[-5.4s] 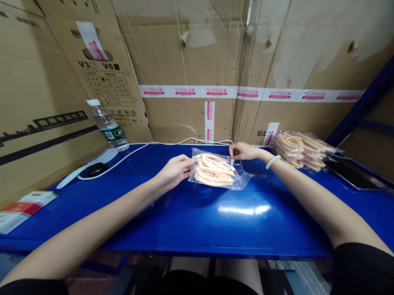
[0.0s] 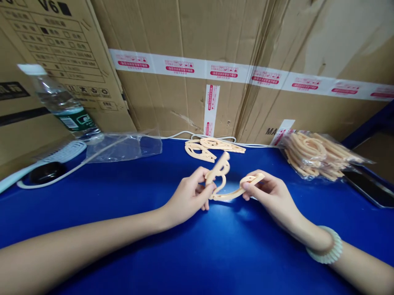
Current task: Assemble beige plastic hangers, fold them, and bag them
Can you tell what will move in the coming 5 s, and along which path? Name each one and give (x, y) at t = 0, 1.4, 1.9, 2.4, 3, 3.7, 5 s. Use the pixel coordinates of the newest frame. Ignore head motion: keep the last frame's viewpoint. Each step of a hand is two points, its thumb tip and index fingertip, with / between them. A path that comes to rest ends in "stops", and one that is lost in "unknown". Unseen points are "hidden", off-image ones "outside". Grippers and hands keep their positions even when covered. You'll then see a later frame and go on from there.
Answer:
beige folding hanger: (223, 187) (220, 212) (214, 219) (198, 196) (203, 189) (217, 196) (204, 179)
small beige hanger clip piece: hidden hidden hidden (261, 172) (251, 177) (254, 182) (252, 172)
left hand: (216, 184)/(212, 184) (223, 200)/(221, 207) (222, 201)/(212, 210) (222, 183)/(218, 194) (211, 174)/(218, 170) (222, 186)/(221, 195) (210, 168)/(210, 175)
right hand: (241, 184)/(243, 183) (237, 202)/(230, 203) (238, 212)/(227, 212) (263, 175)/(250, 177) (254, 174)/(248, 159) (230, 209)/(226, 211) (256, 181)/(248, 179)

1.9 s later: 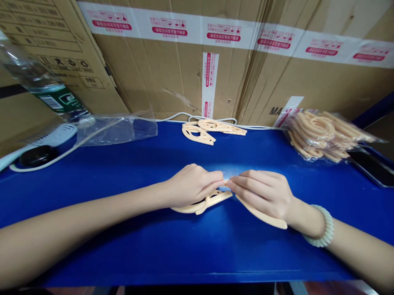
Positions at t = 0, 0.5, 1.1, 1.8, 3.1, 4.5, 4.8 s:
beige folding hanger: (214, 199) (197, 177) (203, 171) (217, 178) (204, 161) (217, 158) (209, 158)
small beige hanger clip piece: hidden (265, 151) (253, 158) (256, 162) (255, 154) (261, 154) (261, 154)
left hand: (222, 182)/(211, 191) (222, 163)/(218, 175) (210, 155)/(218, 151) (222, 166)/(221, 176) (209, 148)/(209, 156) (217, 167)/(221, 155) (210, 155)/(212, 145)
right hand: (238, 192)/(226, 192) (267, 154)/(253, 157) (256, 156)/(251, 140) (230, 189)/(226, 191) (258, 163)/(250, 161) (230, 190)/(217, 175) (232, 187)/(224, 177)

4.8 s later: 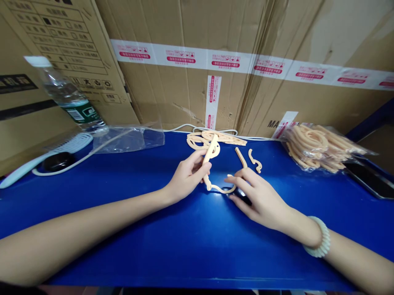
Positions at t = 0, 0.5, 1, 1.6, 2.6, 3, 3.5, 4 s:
beige folding hanger: (211, 166) (217, 167) (222, 180) (220, 187) (199, 180) (208, 181) (217, 174) (208, 179)
left hand: (212, 164)/(214, 155) (214, 170)/(218, 167) (218, 181)/(222, 176) (221, 187)/(210, 194) (200, 155)/(203, 159) (210, 157)/(208, 161) (213, 170)/(210, 151) (225, 194)/(218, 194)
right hand: (232, 194)/(225, 184) (243, 173)/(244, 167) (233, 184)/(233, 192) (232, 189)/(233, 202) (262, 163)/(250, 165) (229, 200)/(218, 186) (229, 193)/(227, 190) (228, 200)/(227, 195)

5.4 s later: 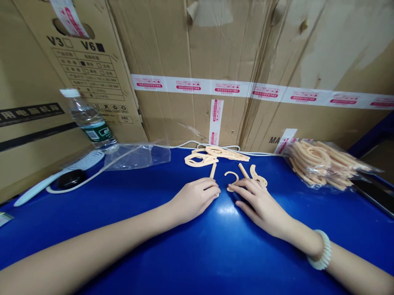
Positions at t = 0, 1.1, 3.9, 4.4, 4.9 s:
beige folding hanger: (200, 160) (200, 160) (198, 158) (198, 158) (230, 190)
left hand: (219, 195)/(221, 194) (213, 195)/(217, 195) (200, 167)/(203, 159) (198, 164)/(197, 162) (221, 202)/(221, 190)
right hand: (237, 199)/(227, 189) (262, 190)/(257, 189) unknown

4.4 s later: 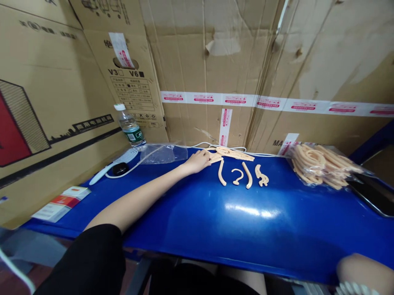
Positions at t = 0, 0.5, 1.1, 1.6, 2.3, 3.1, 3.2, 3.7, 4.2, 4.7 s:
beige folding hanger: (211, 157) (234, 179) (234, 193) (225, 177) (230, 190) (221, 204) (221, 206) (221, 203) (221, 202) (215, 195)
left hand: (210, 162)/(209, 161) (228, 189)/(228, 181) (227, 199)/(228, 192) (214, 175)/(213, 174) (228, 190)/(222, 197) (230, 195)/(230, 206) (230, 195)/(229, 206) (231, 196)/(225, 207) (231, 194)/(227, 206) (228, 183)/(230, 189)

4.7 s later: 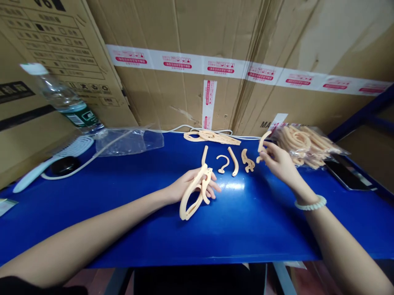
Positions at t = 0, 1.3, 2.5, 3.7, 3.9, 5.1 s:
beige folding hanger: (196, 193) (203, 186) (199, 174) (198, 171) (198, 168) (212, 185)
small beige hanger clip piece: (262, 146) (249, 155) stops
curved beige hanger arm: hidden hidden (262, 154) (236, 157) (235, 157) (234, 161)
left hand: (212, 175)/(215, 180) (193, 156)/(209, 163) (204, 164)/(201, 176) (201, 168)/(201, 173) (203, 168)/(203, 169) (211, 184)/(210, 188)
right hand: (259, 152)/(257, 145) (219, 196)/(215, 200) (251, 163)/(244, 161) (237, 175)/(228, 171) (237, 175)/(229, 172) (222, 185)/(221, 194)

